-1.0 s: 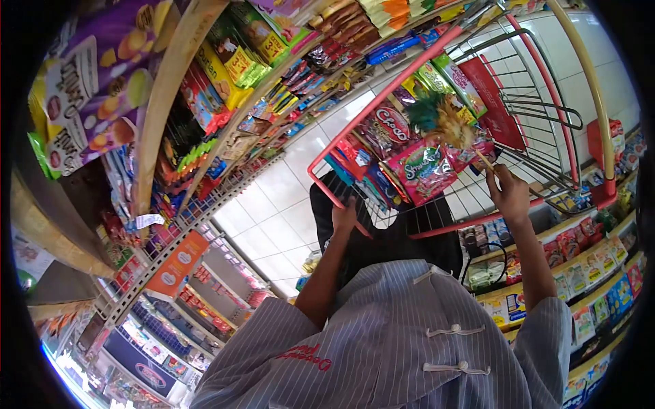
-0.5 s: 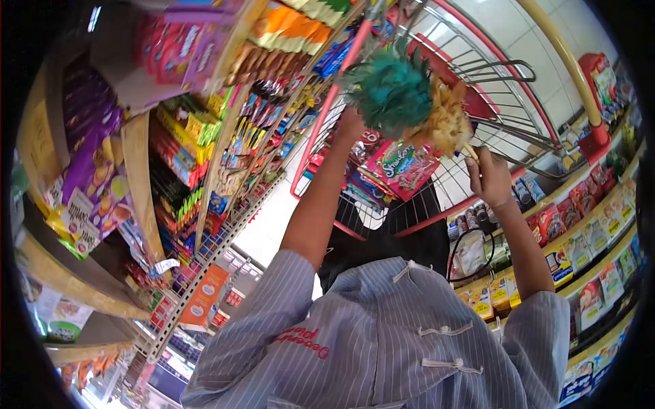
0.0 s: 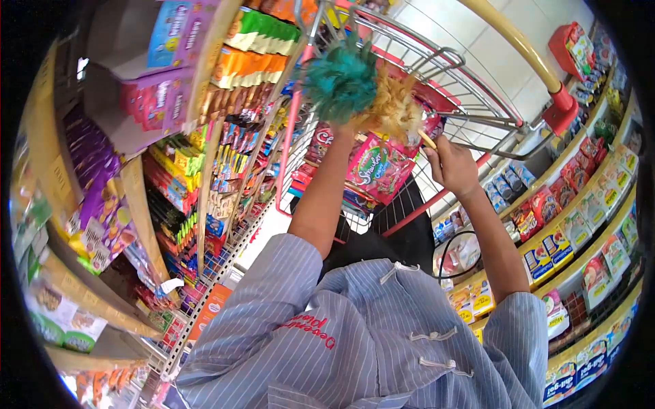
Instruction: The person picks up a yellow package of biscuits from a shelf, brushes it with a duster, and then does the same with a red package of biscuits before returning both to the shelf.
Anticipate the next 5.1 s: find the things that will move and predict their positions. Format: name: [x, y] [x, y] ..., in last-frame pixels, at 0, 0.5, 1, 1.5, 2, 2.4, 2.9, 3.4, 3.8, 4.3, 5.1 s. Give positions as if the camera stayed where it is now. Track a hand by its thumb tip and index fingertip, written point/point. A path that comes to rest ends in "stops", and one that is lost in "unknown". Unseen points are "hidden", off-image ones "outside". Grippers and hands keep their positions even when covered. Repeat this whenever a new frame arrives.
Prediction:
yellow Durian biscuit package: hidden [314, 195] [277, 227] [232, 258] [222, 265] [258, 279] [265, 275] [241, 255] [252, 275] [267, 274] [252, 289]
green and tan feather duster: [370, 97] [368, 89] [345, 132] [330, 141] [278, 268] [228, 237] [260, 243] [280, 268] [205, 201] [237, 243] [197, 228]
left hand: [359, 118]/[355, 113] [316, 190]/[313, 186] [267, 227]/[269, 214] [216, 263]/[222, 246] [220, 273]/[219, 260] [233, 276]/[235, 263] [240, 269]/[239, 266] [238, 264]/[243, 252] [229, 277]/[231, 256] [239, 272]/[240, 250] [226, 283]/[218, 267]
right hand: [425, 150]/[438, 149] [424, 150]/[433, 147] [407, 162]/[421, 154] [392, 168]/[411, 166] [314, 276]/[310, 261] [294, 265]/[298, 248] [305, 258]/[314, 247] [309, 264]/[322, 256] [287, 234]/[311, 230] [289, 261]/[311, 257] [265, 254]/[286, 248]

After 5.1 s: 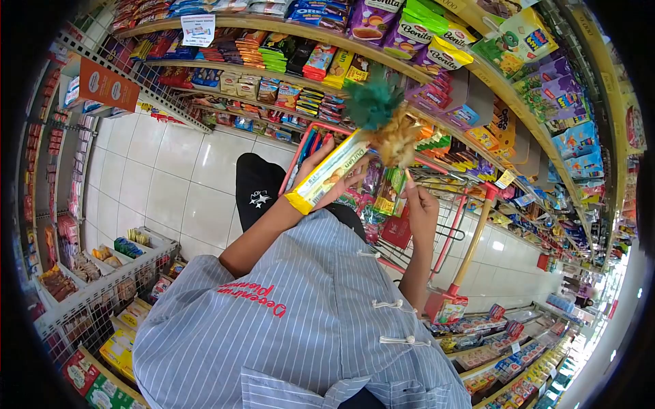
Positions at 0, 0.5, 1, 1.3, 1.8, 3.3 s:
yellow Durian biscuit package: [330, 171] [331, 170] [337, 169] [339, 162] [334, 167] [360, 161]
green and tan feather duster: [386, 126] [383, 132] [400, 134] [334, 172] [385, 136] [422, 132]
left hand: [329, 142]/[357, 139] [326, 137]/[357, 133] [327, 149]/[351, 143] [326, 163]/[339, 145] [335, 150]/[355, 135] [360, 182]/[362, 162]
right hand: [404, 188]/[400, 198] [404, 193]/[401, 203] [412, 192]/[406, 206] [385, 204]/[383, 217] [403, 191]/[396, 205] [366, 186]/[369, 182]

